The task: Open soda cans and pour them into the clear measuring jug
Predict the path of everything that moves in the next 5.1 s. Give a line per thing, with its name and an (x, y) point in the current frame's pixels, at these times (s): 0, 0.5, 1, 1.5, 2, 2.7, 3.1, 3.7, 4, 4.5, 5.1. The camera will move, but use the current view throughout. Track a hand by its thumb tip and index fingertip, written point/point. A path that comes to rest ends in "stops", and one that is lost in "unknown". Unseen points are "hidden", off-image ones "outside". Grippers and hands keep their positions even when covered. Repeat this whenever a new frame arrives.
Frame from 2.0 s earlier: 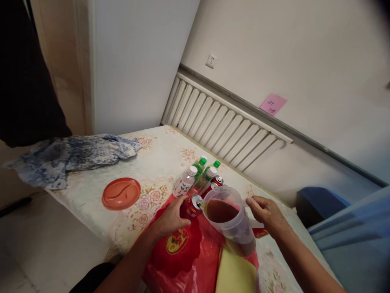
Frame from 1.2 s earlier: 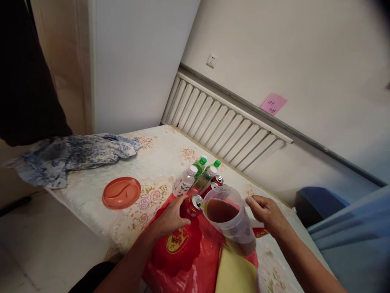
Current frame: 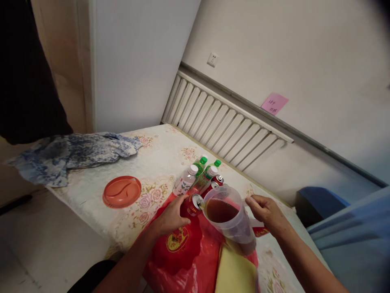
clear measuring jug: (230, 220) (230, 220) (230, 220) (229, 220) (229, 220) (229, 221) (227, 220) (226, 213) (229, 215) (232, 217) (232, 215)
red soda can: (192, 206) (192, 206) (192, 206) (192, 207) (192, 207) (192, 207) (192, 206) (192, 205) (192, 205) (194, 216) (218, 254)
left hand: (187, 221)/(191, 196) (187, 221)/(192, 197) (187, 221)/(191, 197) (187, 221)/(191, 197) (186, 221)/(192, 197) (186, 221)/(192, 198) (186, 221)/(191, 197) (186, 219)/(190, 195) (187, 220)/(191, 195) (191, 231)/(194, 204) (216, 282)/(216, 236)
right hand: (245, 198)/(258, 212) (244, 198)/(258, 212) (244, 199)/(257, 212) (244, 198)/(257, 211) (244, 199)/(257, 211) (243, 198)/(256, 211) (244, 199)/(256, 214) (256, 203)/(259, 220) (258, 214)/(258, 226) (262, 219)/(259, 231) (271, 254)/(266, 244)

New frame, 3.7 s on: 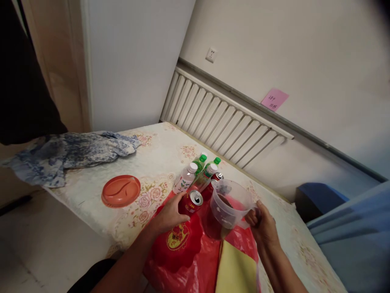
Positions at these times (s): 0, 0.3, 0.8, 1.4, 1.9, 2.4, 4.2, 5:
red soda can: (191, 203) (192, 203) (194, 214) (221, 254) outside outside (276, 228) (274, 227)
left hand: (186, 217)/(190, 193) (187, 218)/(191, 193) (191, 229)/(193, 202) (216, 280)/(216, 234) outside/(276, 279) outside/(253, 268) unknown
right hand: (256, 200)/(259, 217) (258, 211)/(258, 223) (262, 216)/(259, 227) (271, 251)/(266, 241) outside/(276, 280) outside/(301, 275) (270, 234)/(274, 229) (271, 238)/(277, 231)

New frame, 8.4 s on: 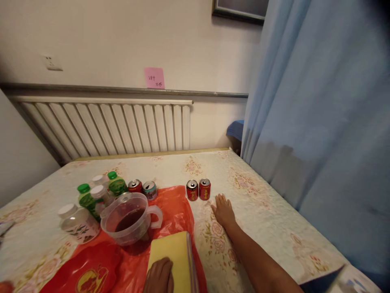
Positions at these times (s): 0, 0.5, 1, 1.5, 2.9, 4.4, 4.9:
right hand: (213, 205)/(216, 196) (216, 217)/(219, 206) (219, 234)/(221, 220) (216, 246)/(218, 230) (201, 221)/(204, 209) (205, 206)/(202, 199) (186, 191)/(187, 185)

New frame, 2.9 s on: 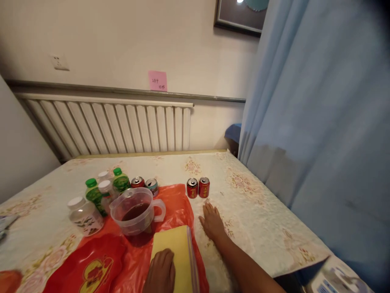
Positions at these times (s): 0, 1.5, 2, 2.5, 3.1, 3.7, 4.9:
red soda can: (204, 187) (204, 187) (204, 187) (204, 187) (202, 190) (206, 200) (208, 200)
red soda can with dark rim: (192, 188) (192, 188) (191, 191) (194, 199) stops
right hand: (201, 216)/(203, 206) (205, 202)/(202, 196) (187, 189)/(187, 183) (195, 202)/(190, 192) (201, 189)/(199, 181) (209, 199)/(203, 192) (209, 210)/(209, 201)

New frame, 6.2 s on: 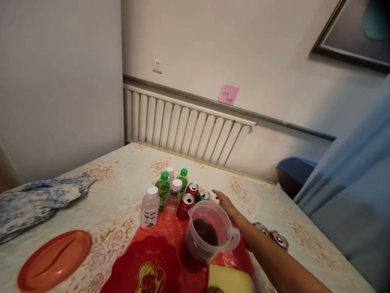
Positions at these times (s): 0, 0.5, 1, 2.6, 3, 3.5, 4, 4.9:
clear measuring jug: (207, 233) (207, 233) (207, 233) (206, 235) (200, 234) (201, 239) (200, 254) (194, 263)
green soda can: (204, 197) (224, 212) (255, 236) (169, 257) (161, 244) stops

